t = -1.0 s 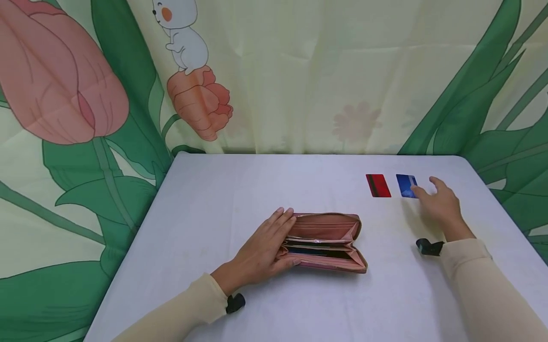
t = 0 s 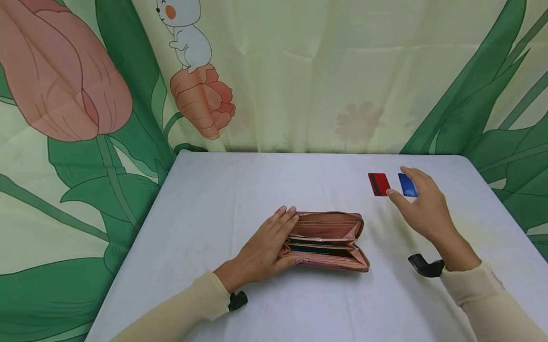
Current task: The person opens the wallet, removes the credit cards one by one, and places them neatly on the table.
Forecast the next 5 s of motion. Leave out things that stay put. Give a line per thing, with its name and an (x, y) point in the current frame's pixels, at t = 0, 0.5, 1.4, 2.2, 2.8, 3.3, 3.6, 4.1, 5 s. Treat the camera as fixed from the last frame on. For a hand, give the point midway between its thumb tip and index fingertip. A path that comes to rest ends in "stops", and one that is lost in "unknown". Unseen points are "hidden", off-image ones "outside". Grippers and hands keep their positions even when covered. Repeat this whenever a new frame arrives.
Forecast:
red VIP card: hidden hidden hidden hidden hidden hidden hidden (318, 231) (327, 220)
right hand: (400, 178) (381, 182) (342, 209) (329, 239) (328, 244) (321, 237) (323, 234) (329, 228) (342, 218)

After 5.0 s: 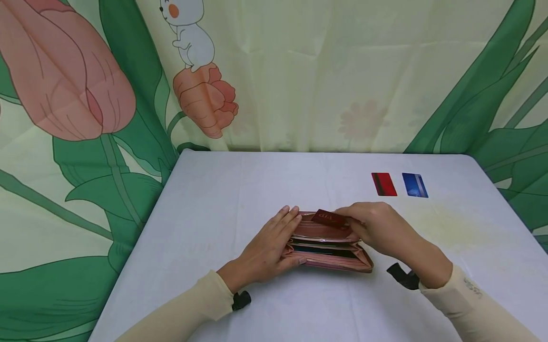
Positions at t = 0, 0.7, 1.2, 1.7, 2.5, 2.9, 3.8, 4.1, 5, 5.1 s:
red VIP card: (330, 219) (362, 195) (399, 184) (409, 188) (396, 211) stops
right hand: (345, 218) (381, 196) (416, 183) (425, 189) (412, 211) (414, 214) (420, 204) (417, 198) (397, 196) (391, 198)

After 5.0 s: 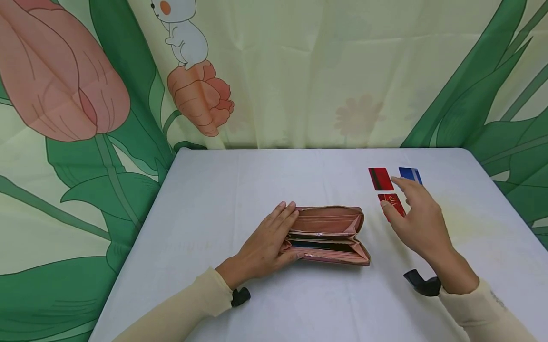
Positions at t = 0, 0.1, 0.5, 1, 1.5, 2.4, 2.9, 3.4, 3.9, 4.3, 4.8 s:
silver card with black stripe: hidden hidden hidden hidden hidden hidden hidden (312, 234) (327, 224) (343, 209) (370, 192)
right hand: (392, 191) (387, 193) (363, 207) (338, 230) (331, 244) (327, 246) (328, 243) (331, 236) (345, 225) (363, 211) (393, 195)

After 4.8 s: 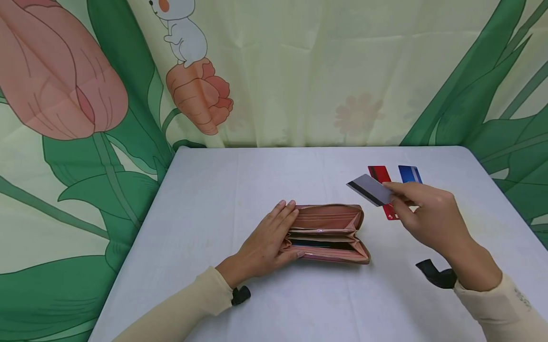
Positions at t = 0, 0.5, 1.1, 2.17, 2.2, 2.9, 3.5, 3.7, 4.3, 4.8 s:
silver card with black stripe: (371, 190) (402, 181) (428, 193) (424, 203) stops
right hand: (393, 193) (424, 183) (447, 198) (446, 209) (447, 209) (437, 194) (426, 189) (420, 188) (392, 195) (360, 212)

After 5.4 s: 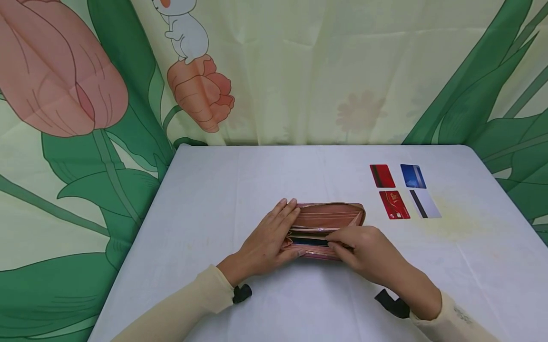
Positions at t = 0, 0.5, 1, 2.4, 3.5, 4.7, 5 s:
blue card with silver stripe: (308, 242) (308, 242) (309, 240) (327, 226) (415, 223) (409, 241) (409, 241)
right hand: (331, 246) (325, 249) (325, 247) (346, 228) (435, 230) (436, 243) (431, 235)

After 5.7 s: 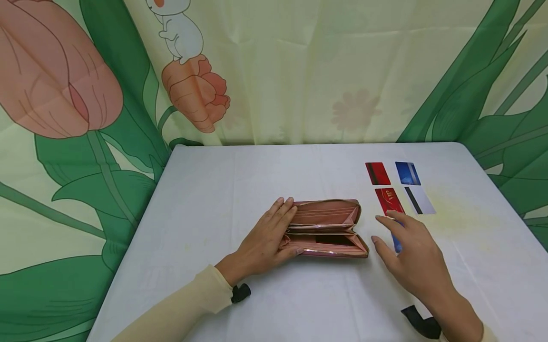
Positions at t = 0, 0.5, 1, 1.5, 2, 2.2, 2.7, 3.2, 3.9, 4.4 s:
red VIP card: (331, 239) (331, 239) (331, 239) (327, 235) (329, 233) (330, 232) (332, 229) (372, 217) (439, 216) (443, 231)
right hand: (379, 231) (345, 246) (336, 247) (337, 245) (339, 237) (338, 235) (342, 228) (383, 213) (457, 208) (460, 223)

